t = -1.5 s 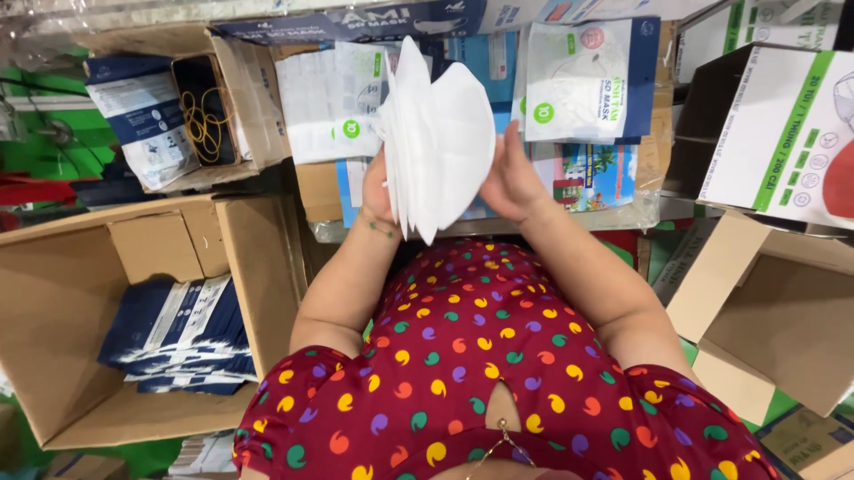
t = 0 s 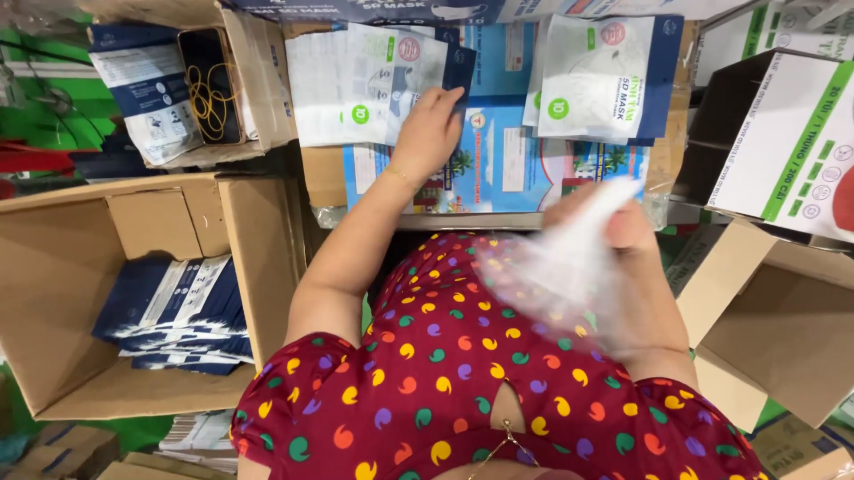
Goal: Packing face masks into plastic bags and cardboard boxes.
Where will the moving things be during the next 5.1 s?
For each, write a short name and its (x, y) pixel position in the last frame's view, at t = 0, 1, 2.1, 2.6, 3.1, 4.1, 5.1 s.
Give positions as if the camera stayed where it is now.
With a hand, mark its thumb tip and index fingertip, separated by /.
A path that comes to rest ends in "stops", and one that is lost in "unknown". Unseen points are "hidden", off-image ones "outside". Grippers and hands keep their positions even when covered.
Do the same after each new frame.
stack of white face masks: (574, 253) (497, 135) hidden hidden hidden hidden hidden
stack of white face masks: hidden hidden hidden hidden hidden (510, 177) (493, 181)
white and navy plastic mask bag: (407, 83) (445, 78) (490, 197) (586, 95) (613, 81) (646, 83) (646, 83)
left hand: (453, 121)/(461, 88) (470, 143)/(461, 133) (495, 168)/(495, 156) (465, 26)/outside outside (490, 191)/(519, 145) (488, 118)/(476, 115)
right hand: (537, 205)/(527, 189) (500, 139)/(503, 126) (510, 181)/(507, 156) (632, 101)/(627, 95) (549, 108)/(593, 52) (497, 189)/(504, 160) (506, 189)/(512, 158)

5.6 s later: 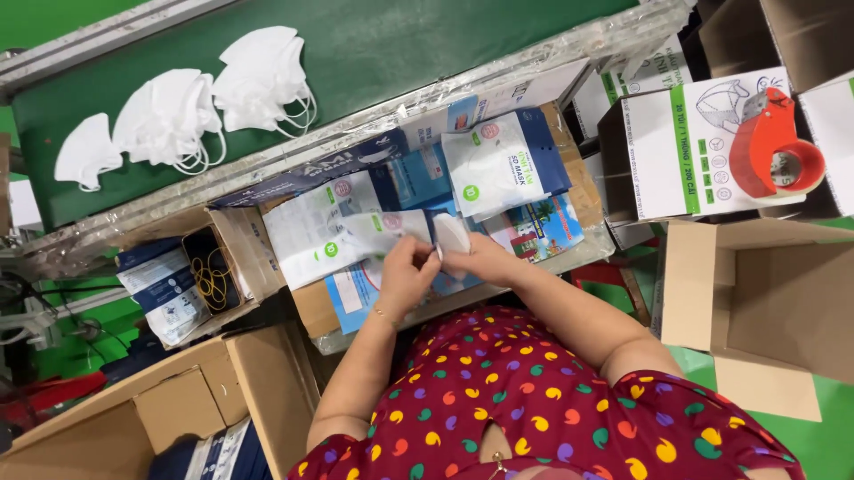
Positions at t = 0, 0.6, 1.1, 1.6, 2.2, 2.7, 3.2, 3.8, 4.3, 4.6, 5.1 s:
white and navy plastic mask bag: (387, 233) (432, 284) (435, 282) (489, 158) hidden hidden hidden hidden hidden hidden hidden
stack of filled mask bags: (506, 165) (506, 165) (506, 165) (490, 163) (477, 243) (510, 244) (735, 310) (685, 300) (714, 312) stops
small open cardboard box: (767, 307) (767, 307) (767, 307) (767, 307) (767, 307) (767, 307) (767, 307) (767, 307) (746, 278) (741, 268) (733, 321)
left hand: (435, 259)/(427, 258) (433, 249)/(432, 249) (430, 264)/(428, 254) (456, 178)/(422, 150) (456, 273)/(428, 197) (500, 278)/(485, 233) (473, 243)/(463, 210) (472, 241)/(465, 217) (482, 236)/(478, 215) (475, 232)/(472, 210) (349, 113)/(304, 72)
right hand: (447, 259)/(442, 249) (454, 280)/(447, 270) (457, 270)/(443, 255) (517, 147)/(530, 136) (502, 259)/(536, 197) (555, 238)/(551, 219) (760, 288)/(763, 293) (712, 287)/(725, 279) (654, 273)/(686, 243) (658, 269)/(683, 237) (453, 256)/(446, 236)

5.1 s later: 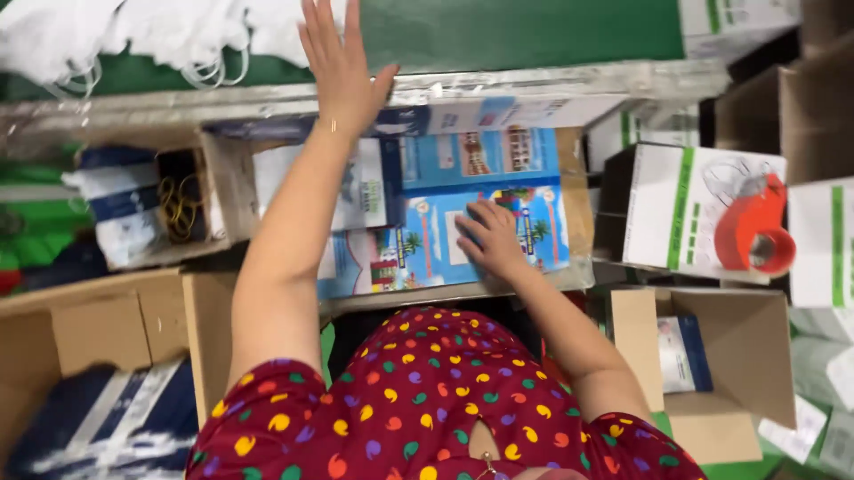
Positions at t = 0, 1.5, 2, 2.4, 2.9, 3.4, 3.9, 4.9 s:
stack of white face masks: (283, 27) (474, 227) (602, 294) (469, 219) (480, 219) (472, 214) (449, 215) hidden
white and navy plastic mask bag: (358, 184) (358, 184) (358, 184) (351, 187) (352, 190) (422, 205) (460, 256) (473, 253)
left hand: (391, 63)/(354, 4) (457, 234)/(471, 190) (380, 188)/(370, 168) (390, 196)/(387, 182) (389, 183)/(387, 179) (437, 222)/(427, 222) (434, 207)/(430, 203) (453, 221)/(449, 212)
right hand: (464, 239)/(462, 217) (467, 232)/(468, 211) (517, 230)/(509, 213) (484, 232)/(477, 205) (492, 240)/(483, 215) (467, 213)/(475, 200) (453, 242)/(449, 224) (466, 235)/(472, 230)

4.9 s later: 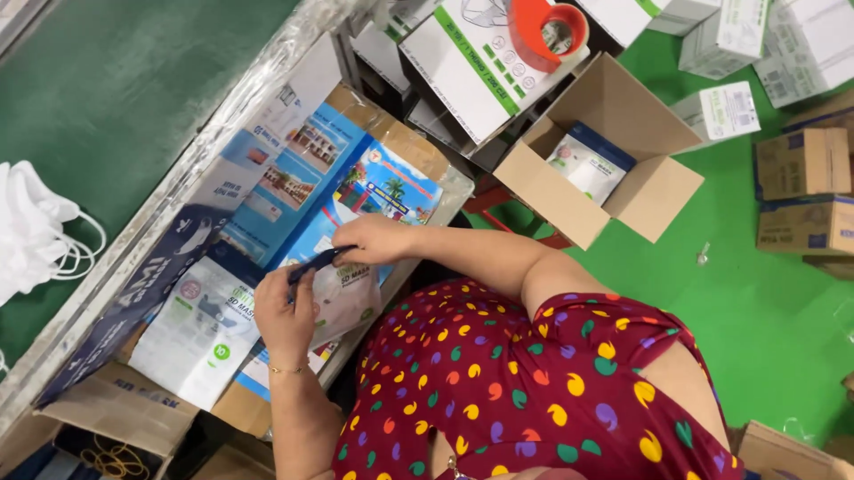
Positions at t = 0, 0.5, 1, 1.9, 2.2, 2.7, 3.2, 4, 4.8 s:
stack of white face masks: (29, 229) (29, 229) (148, 246) (312, 268) (329, 257) (352, 283) (320, 276) (324, 260) hidden
white and navy plastic mask bag: (340, 287) (328, 193) (327, 177) (293, 200) stops
white and navy plastic mask bag: (207, 324) (207, 324) (207, 324) (207, 324) (207, 324) (207, 324) (232, 298) (308, 302) (327, 307)
left hand: (309, 272)/(299, 268) (176, 274)/(130, 269) unknown
right hand: (339, 268)/(345, 257) (369, 185)/(364, 159) (349, 223)/(331, 187) (342, 265)/(328, 240) (352, 265)/(328, 247) (367, 242)/(346, 241) (351, 275)/(334, 266) (346, 274)/(341, 262) (343, 267)/(339, 265)

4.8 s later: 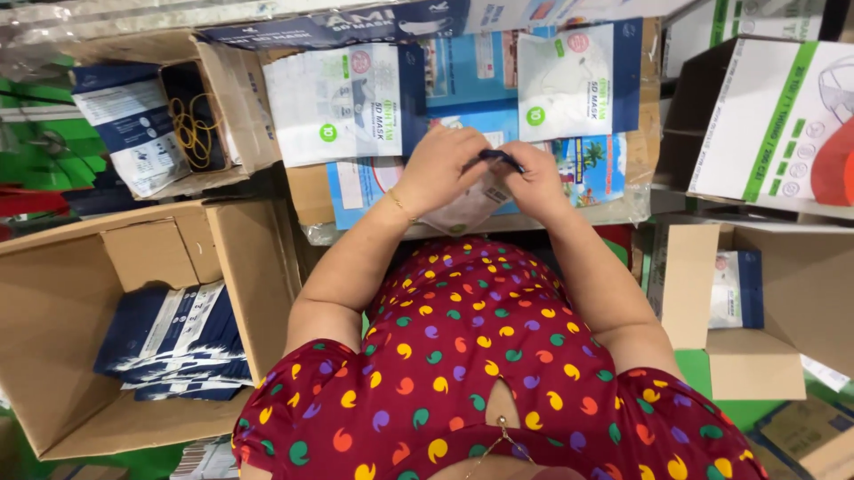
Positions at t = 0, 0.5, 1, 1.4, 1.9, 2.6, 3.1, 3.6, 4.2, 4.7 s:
stack of white face masks: hidden hidden hidden (469, 142) (482, 157) (459, 176) (480, 139) (480, 137) (479, 144) hidden
white and navy plastic mask bag: (474, 193) (605, 73) (583, 83) stops
white and navy plastic mask bag: (363, 101) (363, 101) (363, 101) (363, 101) (363, 101) (367, 92) (405, 91) (441, 98) (475, 168) (479, 168)
right hand: (497, 167)/(494, 162) (640, 82)/(636, 79) (558, 128)/(593, 73) (480, 167)/(493, 124) (499, 170)/(503, 149) (476, 185)/(472, 161) (482, 160)/(485, 145) (483, 146)/(493, 131) (474, 175)/(476, 157) (471, 183)/(468, 169)

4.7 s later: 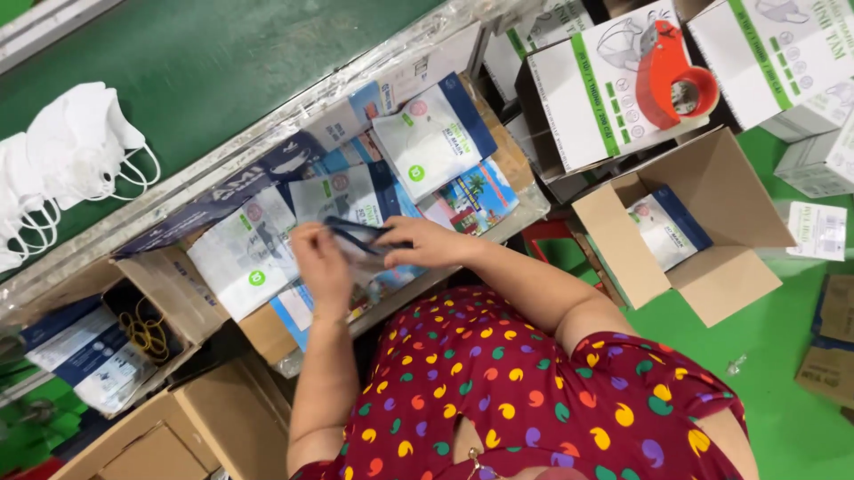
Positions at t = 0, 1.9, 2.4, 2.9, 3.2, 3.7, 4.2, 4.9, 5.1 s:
stack of white face masks: (83, 140) hidden (347, 220) (375, 246) (480, 265) (393, 235) (392, 218) hidden hidden
white and navy plastic mask bag: (360, 251) (432, 133) (407, 143) stops
white and navy plastic mask bag: (343, 197) (343, 197) (343, 197) (343, 197) (334, 211) (313, 211) (350, 214) (374, 276) (368, 254)
right hand: (388, 260)/(383, 249) (461, 146)/(471, 112) (397, 221)/(388, 203) (403, 251)/(391, 232) (462, 233)/(450, 224) (447, 244)/(421, 236) (411, 214)/(415, 205) (416, 269)/(402, 262) (403, 259)/(397, 248)

